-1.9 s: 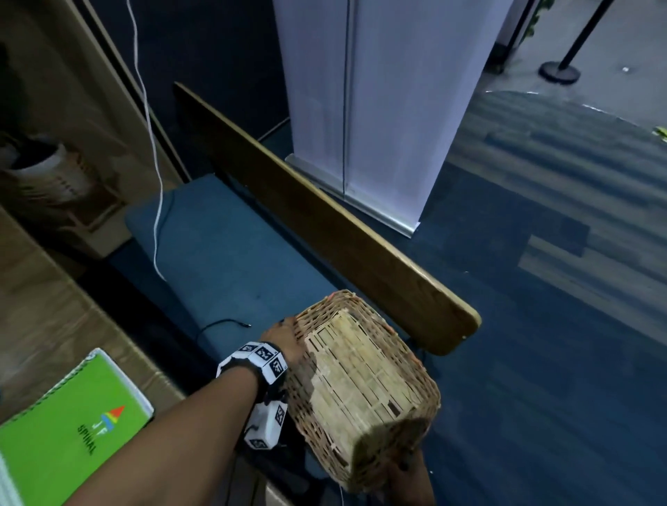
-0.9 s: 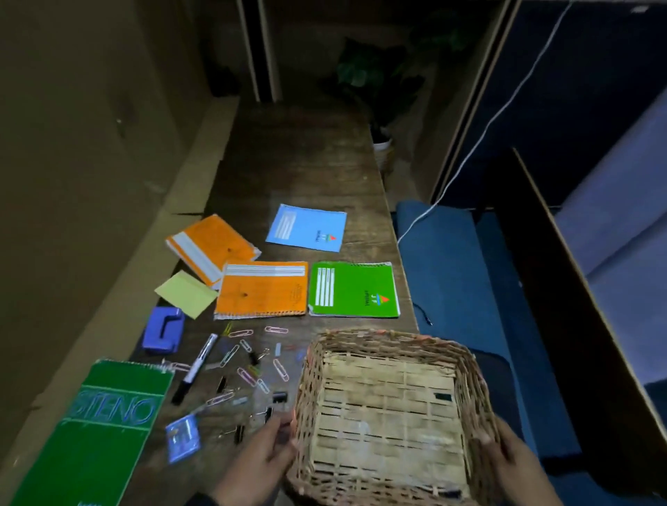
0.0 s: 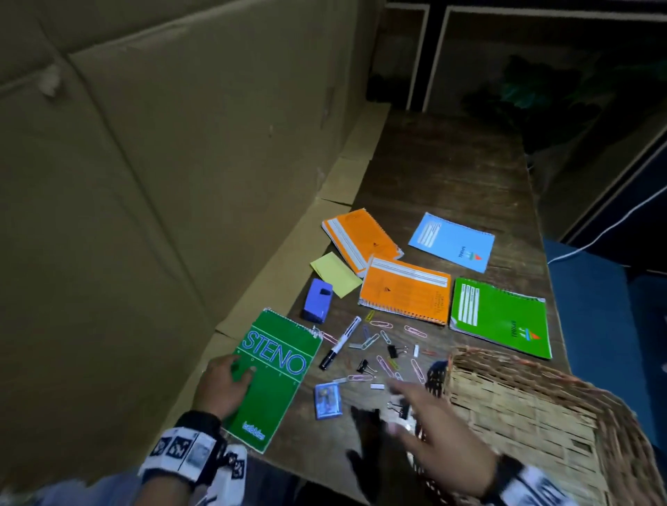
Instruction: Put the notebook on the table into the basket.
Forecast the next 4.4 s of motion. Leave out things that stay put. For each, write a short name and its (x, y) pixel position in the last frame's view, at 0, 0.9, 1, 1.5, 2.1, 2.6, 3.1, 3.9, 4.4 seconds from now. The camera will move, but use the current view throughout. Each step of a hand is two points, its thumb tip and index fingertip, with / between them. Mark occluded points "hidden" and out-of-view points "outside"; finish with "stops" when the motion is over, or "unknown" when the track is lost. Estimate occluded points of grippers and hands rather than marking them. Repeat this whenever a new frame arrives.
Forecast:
dark green steno notebook: (269, 378) (281, 373) (319, 363) (565, 431) (537, 432) (544, 433) (544, 433) (544, 433) hidden
light green spiral notebook: (500, 317) (500, 317) (500, 317) (500, 317) (500, 317) (500, 317) (504, 318) (551, 355) (524, 435)
left hand: (253, 370)/(239, 358) (252, 367)/(254, 355) (290, 375)/(305, 348) (483, 462)/(465, 419) (465, 488)/(486, 441) (474, 440)/(476, 387) (483, 285)/(467, 290) (521, 314)/(523, 313) (490, 406)/(457, 380)
right hand: (377, 427)/(378, 381) (315, 400)/(319, 374) (354, 394)/(350, 368) (611, 415)/(574, 398) (563, 452)/(530, 405) (548, 427)/(518, 380) (552, 315)/(563, 319) (613, 371)/(611, 354) (591, 456)/(585, 406)

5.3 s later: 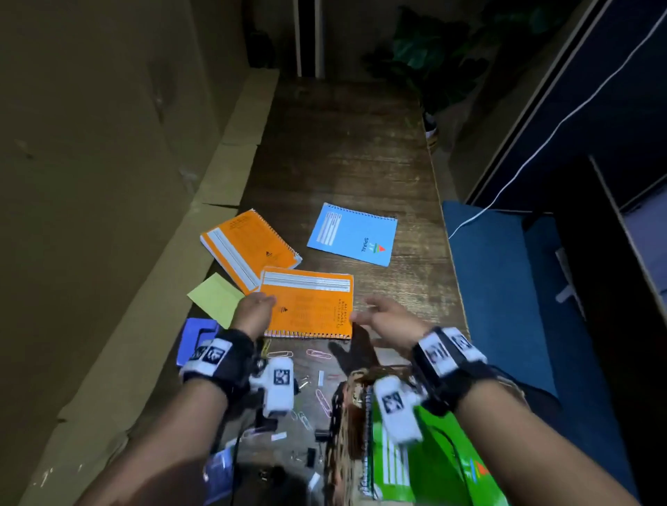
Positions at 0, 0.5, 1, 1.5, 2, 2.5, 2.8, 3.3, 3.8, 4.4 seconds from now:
orange spiral notebook: (306, 304) (313, 304) (447, 429) (418, 436) (428, 456) stops
blue spiral notebook: (353, 234) (353, 234) (353, 234) (353, 234) (353, 234) (355, 231) (351, 239) (378, 256) (467, 464) (468, 469)
left hand: (273, 297)/(278, 303) (262, 292)/(262, 293) (408, 443)/(405, 428) (406, 452)/(393, 401) (391, 321)/(391, 318) (321, 227)/(307, 224) (321, 227)/(309, 233) (330, 254)/(336, 254) (390, 451)/(388, 466) (407, 489)/(391, 460)
right hand: (352, 314)/(361, 302) (347, 306)/(343, 309) (525, 447)/(515, 437) (515, 458)/(489, 424) (468, 322)/(460, 304) (375, 248)/(379, 245) (375, 246)/(378, 251) (431, 276)/(417, 266) (513, 449)/(500, 436) (496, 465)/(482, 461)

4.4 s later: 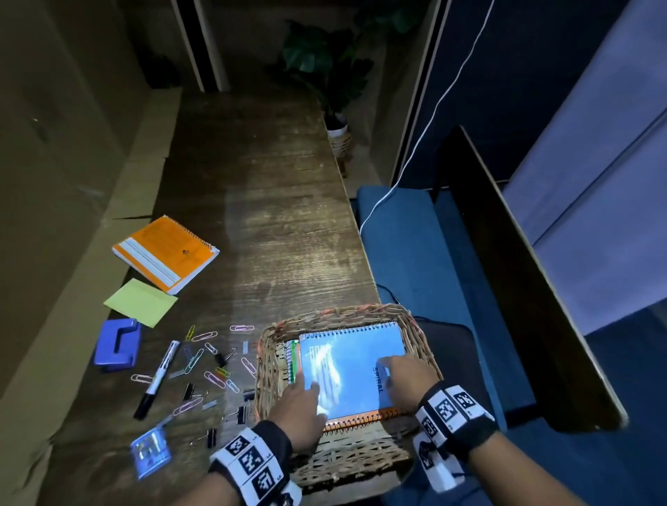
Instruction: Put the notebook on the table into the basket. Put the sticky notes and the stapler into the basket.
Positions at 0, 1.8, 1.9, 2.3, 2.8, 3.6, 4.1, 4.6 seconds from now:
blue spiral notebook: (352, 370) (304, 298) (304, 298) (304, 298) hidden hidden hidden hidden
orange spiral notebook: (166, 254) (200, 249) (243, 278) (356, 372) (354, 376) (353, 365) stops
yellow sticky notes: (141, 302) (141, 302) (141, 302) (141, 302) (141, 302) (141, 302) (136, 301) (142, 287)
purple-blue stapler: (118, 343) (118, 343) (118, 343) (118, 343) (118, 343) (123, 343) (133, 347) (128, 347)
right hand: (393, 374)/(385, 376) (253, 264)/(261, 245) (300, 286)/(314, 261) (412, 359)/(406, 334) (388, 391)/(374, 367) (206, 319)/(206, 293) (158, 315)/(174, 297) (175, 286)/(179, 288)

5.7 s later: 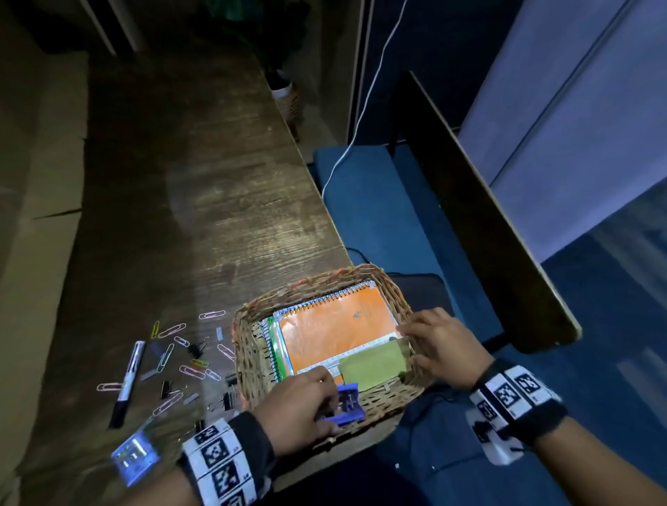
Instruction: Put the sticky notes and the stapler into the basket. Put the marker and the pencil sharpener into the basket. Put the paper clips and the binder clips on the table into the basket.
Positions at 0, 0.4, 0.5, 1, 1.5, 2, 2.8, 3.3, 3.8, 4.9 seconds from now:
purple-blue stapler: (346, 405) (351, 392) (351, 391) (339, 394) stops
black and white marker: (127, 384) (127, 384) (127, 384) (128, 372) (147, 370) (320, 384) (370, 380) stops
light blue pencil sharpener: (134, 457) (134, 457) (134, 457) (134, 457) (134, 457) (132, 466) (138, 459) (298, 415) hidden hidden
left hand: (337, 421)/(333, 407) (328, 398)/(340, 395) (327, 403)/(336, 398) (124, 392)/(119, 384) (121, 399)/(114, 404) (149, 437)/(149, 407) (146, 484)/(140, 456) (297, 425)/(282, 402) (302, 411)/(290, 412) (104, 405)/(112, 402)
right hand: (413, 361)/(397, 332) (404, 360)/(392, 336) (401, 365)/(388, 345) (262, 350)/(254, 326) (147, 386)/(144, 350) (351, 376)/(347, 381) (382, 381)/(384, 368) (411, 385)/(400, 364) (386, 377)/(374, 358) (181, 341)/(188, 338)

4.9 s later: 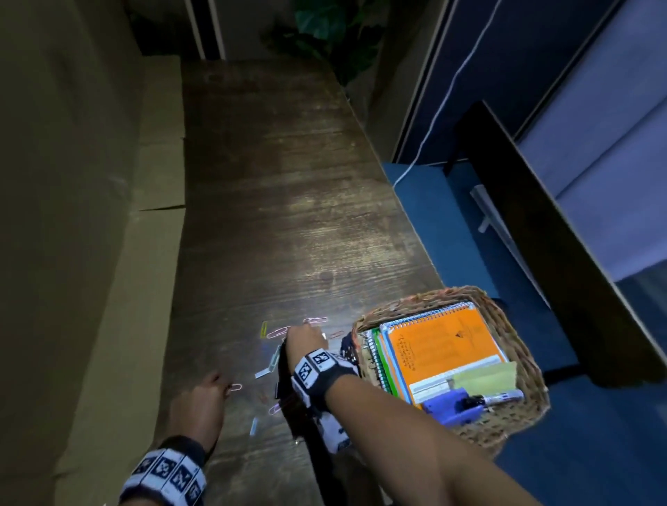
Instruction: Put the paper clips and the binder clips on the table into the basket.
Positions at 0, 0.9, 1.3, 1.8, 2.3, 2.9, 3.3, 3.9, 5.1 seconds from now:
wicker basket: (450, 367) (450, 367) (450, 367) (450, 367) (450, 367) (450, 367) (450, 367) (468, 371) (468, 363)
black binder clip: hidden (475, 331) (481, 395) stops
black binder clip: (279, 390) (279, 390) (279, 390) (277, 388) (334, 372) (398, 354) (438, 343) (467, 358) (467, 358)
black binder clip: (337, 407) (337, 407) (337, 407) (337, 407) (385, 378) (445, 341) (497, 394) stops
pink paper clip: (232, 388) (382, 392) (481, 343) (482, 361) stops
left hand: (224, 399)/(229, 397) (369, 400)/(370, 403) (455, 338)/(464, 341) (285, 399)/(286, 390) (274, 404)/(283, 392) (366, 366)/(368, 357) (449, 349)/(450, 336) (388, 383)/(385, 376) (311, 325)/(319, 317)
right hand: (296, 344)/(298, 341) (488, 329)/(478, 325) (519, 334)/(509, 327) (393, 395)/(373, 385) (311, 447)/(319, 433) (438, 349)/(440, 341) (488, 341)/(485, 329) (544, 387)/(554, 388) (356, 348)/(358, 337)

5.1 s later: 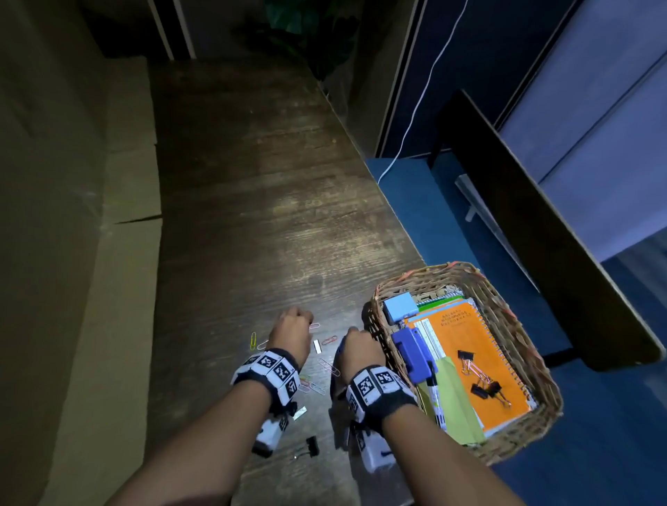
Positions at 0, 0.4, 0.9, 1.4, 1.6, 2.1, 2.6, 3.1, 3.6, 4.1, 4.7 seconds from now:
black binder clip: (340, 392) (340, 392) (340, 392) (340, 392) (340, 392) (340, 392) (390, 380) (446, 367) (502, 383) stops
pink paper clip: (314, 327) (328, 332) (353, 341) hidden hidden hidden hidden hidden hidden hidden hidden
left hand: (303, 332)/(310, 323) (288, 339)/(300, 327) (344, 344)/(359, 343) (446, 316)/(447, 313) (365, 327)/(369, 319) (284, 408)/(280, 396) (271, 434)/(264, 420) (278, 426)/(276, 428) (451, 388)/(463, 400) (299, 448)/(294, 441) (261, 448)/(260, 447)
right hand: (350, 353)/(352, 342) (353, 357)/(345, 359) (353, 387)/(348, 370) (380, 386)/(373, 373) (446, 411)/(443, 403) (452, 372)/(444, 348) (336, 391)/(331, 380) (442, 384)/(437, 376) (540, 378)/(532, 360) (464, 432)/(440, 418) (352, 497)/(350, 470)

